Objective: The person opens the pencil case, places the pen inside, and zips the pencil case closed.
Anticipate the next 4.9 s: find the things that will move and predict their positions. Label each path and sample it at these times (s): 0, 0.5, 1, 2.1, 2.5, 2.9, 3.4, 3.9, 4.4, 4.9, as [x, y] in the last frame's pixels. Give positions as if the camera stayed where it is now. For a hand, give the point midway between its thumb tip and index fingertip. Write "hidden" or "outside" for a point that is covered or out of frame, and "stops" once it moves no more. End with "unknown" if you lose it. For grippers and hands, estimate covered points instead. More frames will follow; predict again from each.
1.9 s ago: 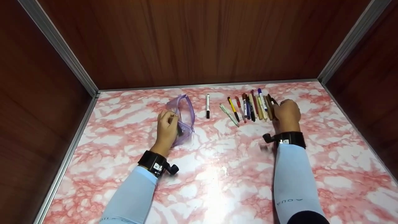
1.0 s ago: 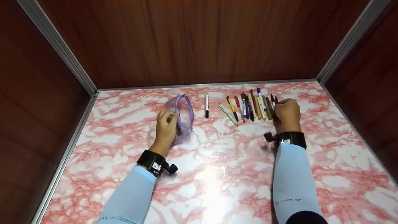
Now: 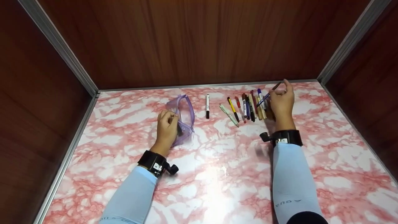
purple pen with dark cap: [269, 95] [247, 90] [218, 97] [186, 118] [186, 118] hidden hidden hidden hidden hidden
left hand: [181, 116] [181, 116] [180, 115] [181, 114] [176, 113] [170, 113] [173, 115] stops
right hand: [281, 83] [259, 79] [229, 87] [193, 117] [196, 119] [220, 102] [272, 96] [280, 104] [274, 109] [274, 109]

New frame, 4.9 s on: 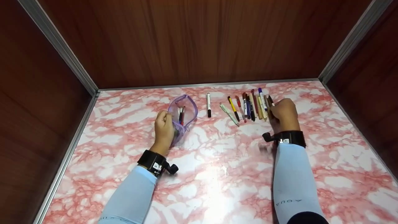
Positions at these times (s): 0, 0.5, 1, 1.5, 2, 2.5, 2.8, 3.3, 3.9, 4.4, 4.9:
black and white pen: [272, 103] [272, 99] [271, 94] [248, 88] [213, 96] [193, 109] [186, 116] stops

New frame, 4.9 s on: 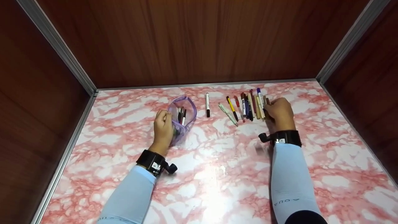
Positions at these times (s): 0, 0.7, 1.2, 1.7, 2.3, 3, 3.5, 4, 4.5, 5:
dark brown pen: [269, 104] [272, 104] [271, 100] [258, 91] [227, 93] [193, 115] [187, 117] stops
right hand: [269, 106] [273, 101] [276, 91] [268, 81] [238, 85] [201, 106] [208, 106] [243, 92] [265, 97] [268, 102]

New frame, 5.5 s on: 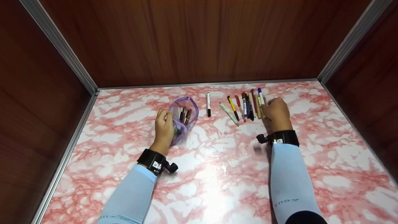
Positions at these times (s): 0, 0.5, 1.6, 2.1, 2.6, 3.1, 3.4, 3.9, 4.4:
golden brown pen: [266, 105] [267, 105] [257, 89] [234, 89] [209, 102] [202, 105] [196, 112] [186, 116] [186, 116]
right hand: [267, 105] [267, 105] [261, 82] [241, 83] [220, 91] [214, 96] [207, 102] [196, 113] [229, 93]

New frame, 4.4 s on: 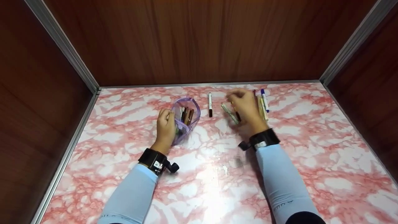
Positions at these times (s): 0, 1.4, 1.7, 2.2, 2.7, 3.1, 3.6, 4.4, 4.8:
white marker with blue cap: [265, 100] [263, 98] [266, 100] [269, 103] [271, 97] [266, 89] [247, 91] [203, 109] [189, 116]
right hand: [231, 94] [267, 102] [269, 104] [271, 104] [275, 96] [273, 83] [255, 85] [210, 102] [194, 113]

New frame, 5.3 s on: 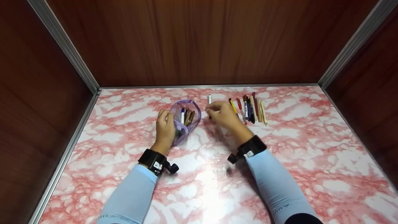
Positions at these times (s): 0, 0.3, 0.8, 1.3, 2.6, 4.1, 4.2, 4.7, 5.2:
thin cream pen: [264, 113] [264, 113] [264, 113] [264, 113] [262, 109] [243, 95] [238, 96] [213, 104] [199, 114]
right hand: [209, 108] [231, 98] [262, 99] [269, 106] [266, 116] [253, 83] [247, 84] [225, 92] [208, 105]

